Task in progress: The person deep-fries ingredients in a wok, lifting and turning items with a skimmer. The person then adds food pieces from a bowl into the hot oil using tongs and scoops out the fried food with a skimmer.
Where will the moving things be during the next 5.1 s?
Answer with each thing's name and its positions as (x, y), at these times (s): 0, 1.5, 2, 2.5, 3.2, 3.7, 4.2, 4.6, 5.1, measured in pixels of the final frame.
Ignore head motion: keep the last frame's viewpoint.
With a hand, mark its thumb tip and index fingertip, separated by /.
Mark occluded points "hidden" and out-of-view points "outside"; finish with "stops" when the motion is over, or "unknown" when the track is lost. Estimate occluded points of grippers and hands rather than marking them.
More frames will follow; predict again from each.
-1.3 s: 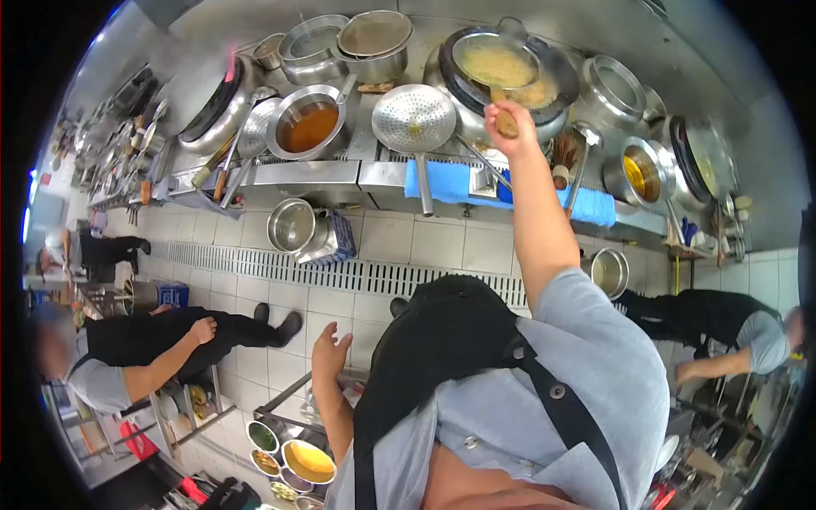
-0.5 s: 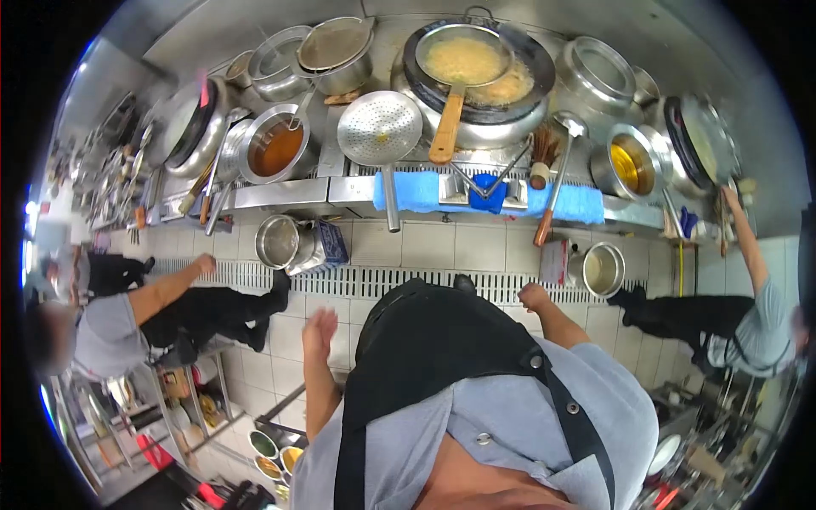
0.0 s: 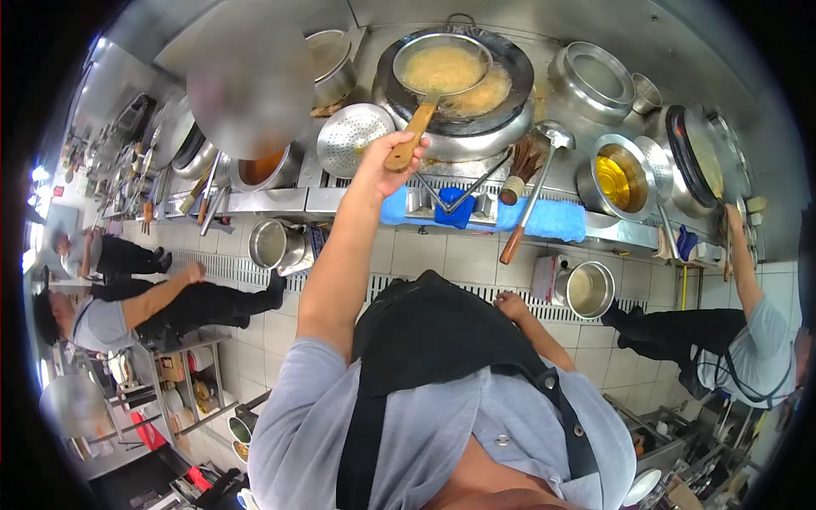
left hand: (403, 132)/(422, 135) (331, 229)/(331, 230) (321, 262)/(326, 274) (394, 269)/(383, 266) (412, 268)/(408, 259) (389, 280)/(385, 270) (439, 335)/(437, 326) (430, 335)/(431, 329) (378, 227)/(398, 234)
right hand: (494, 303)/(496, 299) (446, 304)/(455, 301) (452, 314)/(457, 310) (487, 325)/(487, 327) (447, 362)/(437, 367) (435, 397)/(433, 395) (439, 422)/(435, 419) (442, 436)/(437, 435) (465, 390)/(466, 390)

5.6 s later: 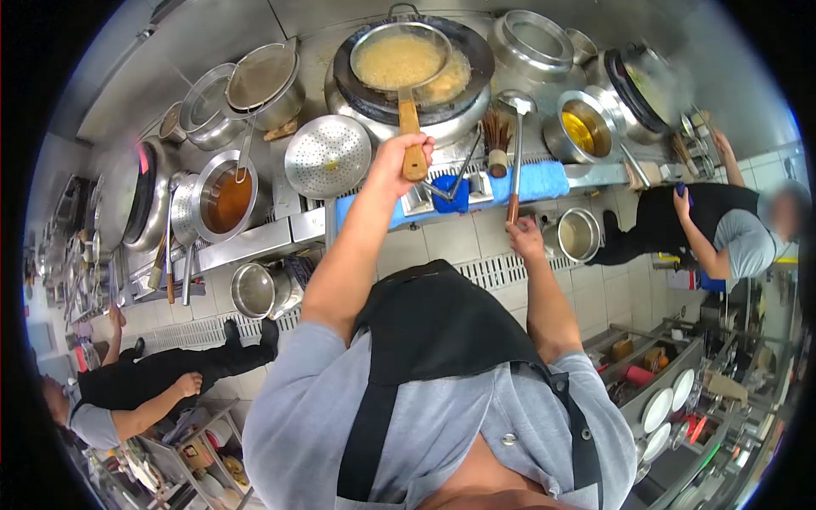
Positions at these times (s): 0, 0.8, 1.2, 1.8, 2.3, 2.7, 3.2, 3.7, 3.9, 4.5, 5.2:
wooden-handled mesh skimmer: (404, 85) (406, 86) (402, 86) (391, 79) (387, 76) (403, 88) stops
perforated steel skimmer: (328, 161) (328, 161) (328, 161) (328, 161) (328, 161) (328, 161) (329, 161) (325, 173) (324, 180) (314, 183) (326, 175)
long steel ladle with wooden grip: (518, 153) (497, 82) (450, 81) (447, 32) (438, 40) (465, 67) (532, 127) (527, 151) stops
bunch of green beans: hidden hidden hidden (391, 49) (395, 49) (409, 68) (403, 62) stops
left hand: (418, 137)/(426, 141) (432, 134)/(433, 130) (423, 136)/(430, 134) (407, 160)/(406, 145) (392, 168)/(392, 150) (396, 147)/(405, 144) (339, 246)/(322, 241) (311, 263)/(305, 268) (303, 270)/(298, 273) (287, 264)/(283, 266) (285, 264)/(280, 264)
right hand: (506, 227)/(516, 223) (552, 174)/(546, 154) (509, 134)/(500, 106) (487, 106)/(487, 69) (481, 110)/(477, 75) (482, 150)/(488, 114) (521, 197)/(535, 172) (451, 200)/(456, 193) (322, 177)/(328, 173) (306, 125)/(311, 121) (309, 80)/(318, 80)

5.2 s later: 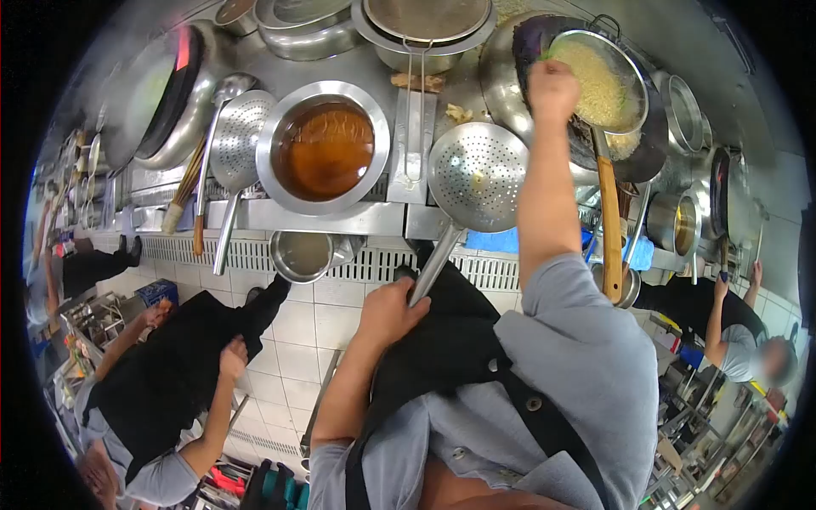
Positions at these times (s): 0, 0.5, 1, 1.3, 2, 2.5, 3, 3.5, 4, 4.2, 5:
perforated steel skimmer: (478, 180) (467, 182) (485, 157) stops
long steel ladle with wooden grip: (641, 223) (641, 223) (641, 223) (641, 223) (641, 223) (641, 223) (641, 223) (641, 223) (650, 219) (678, 226) (684, 239)
bunch of green beans: (593, 85) (593, 85) hidden hidden hidden hidden hidden hidden (600, 74) (604, 60) (608, 90)
pale battered food piece: (459, 113) (453, 110) (506, 176) (557, 331) (591, 469) outside hidden hidden hidden hidden hidden
left hand: (427, 301)/(411, 291) (426, 297)/(410, 287) (432, 292)/(416, 273) (471, 338)/(475, 315) (576, 420)/(585, 410) (581, 449)/(589, 444) (603, 412)/(610, 401) (622, 274)/(625, 273) (660, 305)/(658, 279) (662, 309)/(661, 283) (631, 294)/(631, 263)
right hand: (526, 63)/(531, 66) (453, 107)/(463, 104) (516, 185)/(514, 185) (558, 336)/(555, 336) (588, 474)/(588, 471) outside (597, 456)/(601, 455) (631, 331)/(633, 319) (627, 274)/(634, 267) (655, 275)/(656, 270) (654, 281)/(666, 268)

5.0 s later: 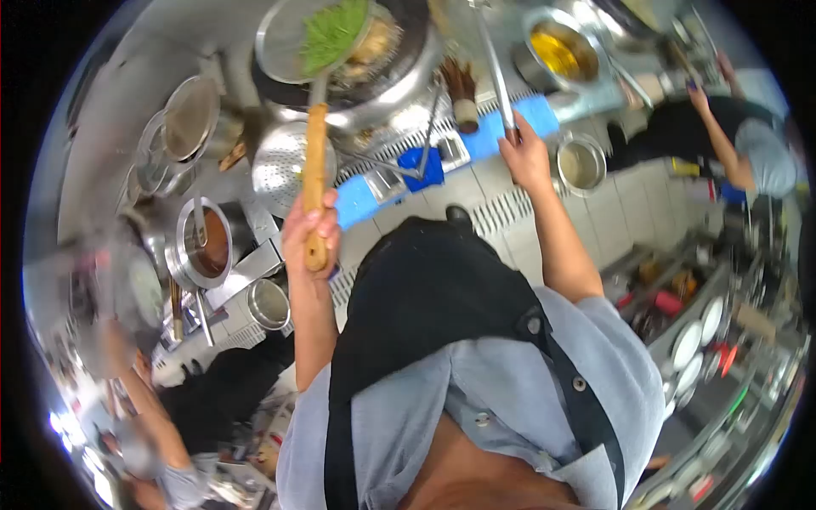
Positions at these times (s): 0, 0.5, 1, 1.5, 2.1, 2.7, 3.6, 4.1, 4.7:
wooden-handled mesh skimmer: (319, 76) (314, 79) (301, 77) (248, 85) (216, 118) (200, 123) (608, 432) (591, 461) (640, 379)
long steel ladle with wooden grip: (492, 64) (492, 98) stops
bunch of green beans: (333, 34) (350, 24) (318, 27) (230, 51) (176, 123) (168, 119) (640, 421) (607, 430) (607, 430)
left hand: (316, 211)/(321, 179) (326, 196)/(330, 163) (346, 195)/(337, 164) (280, 232)/(275, 202) (266, 315)/(266, 306) (271, 299)/(270, 287) (573, 367)/(577, 356) (585, 398)/(589, 390) (584, 382)/(589, 371)
right hand: (502, 138)/(513, 112) (497, 184)/(494, 181) (456, 178)/(448, 178) (326, 173)/(313, 181) (207, 201)/(210, 195) (212, 199)/(211, 200) (564, 473)/(572, 461) (548, 468)/(556, 471) (582, 435)/(595, 422)

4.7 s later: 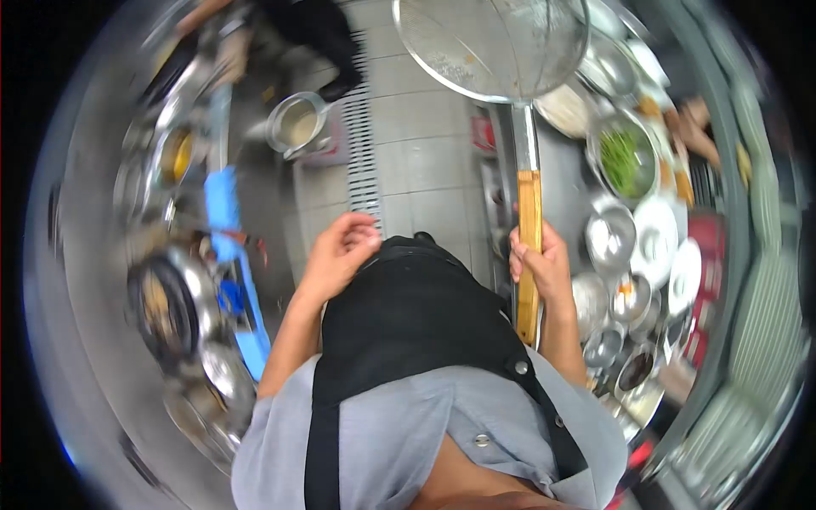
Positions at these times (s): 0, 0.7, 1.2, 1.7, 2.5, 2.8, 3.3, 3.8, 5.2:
wooden-handled mesh skimmer: (519, 97) (122, 269) (145, 288) (155, 303) (122, 276) (149, 291) (162, 304) (144, 280) (161, 311)
batch of golden fried food pieces: (157, 306) (157, 306) (157, 306) (156, 333) (147, 349) (149, 343) (153, 342) (144, 317) (156, 326)
left hand: (376, 239)/(374, 223) (234, 359)/(230, 351) (358, 387)/(359, 390) (321, 363)/(327, 363) (285, 412)/(283, 420) (279, 404)/(279, 413) (309, 355)/(317, 358) (268, 256)/(265, 256) (227, 399)/(229, 402)
right hand: (518, 246)/(517, 209) (155, 307)/(154, 300) (150, 307)/(154, 304) (150, 306)/(153, 305) (138, 292)/(137, 287) (153, 304)/(156, 301) (148, 296)/(157, 299) (140, 282)/(144, 279) (224, 251)/(224, 238)

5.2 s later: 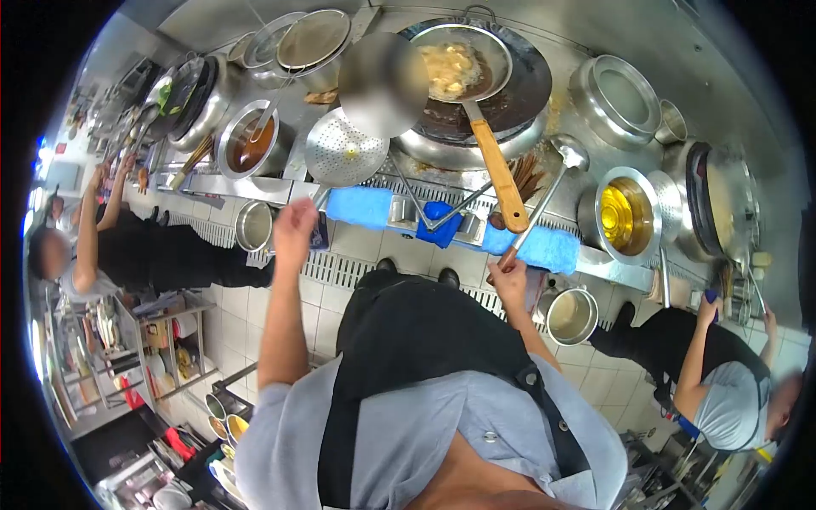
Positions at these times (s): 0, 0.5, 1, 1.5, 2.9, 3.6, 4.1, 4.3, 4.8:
long steel ladle with wooden grip: (546, 198) (608, 184) (356, 60) (312, 67) (479, 83) (314, 70) (325, 72) (374, 68) (545, 136)
fine mesh strainer with wire handle: (312, 41) (304, 41) (264, 16) (270, 22) (285, 32) (268, 33) (264, 28) (277, 30) (307, 43)
left hand: (312, 212)/(308, 203) (262, 120)/(253, 122) (223, 112)/(230, 112) (218, 130)/(225, 130) (251, 139)/(255, 145) (233, 141)/(239, 141) (239, 134)/(244, 137) (249, 130)/(254, 133) (273, 126)/(278, 125)
right hand: (495, 259)/(507, 264) (537, 287)/(542, 286) (315, 132)/(332, 103) (282, 88)/(293, 79) (434, 149)/(452, 114) (285, 102)/(295, 90) (293, 93)/(301, 89) (330, 100)/(354, 86) (508, 171)/(535, 134)

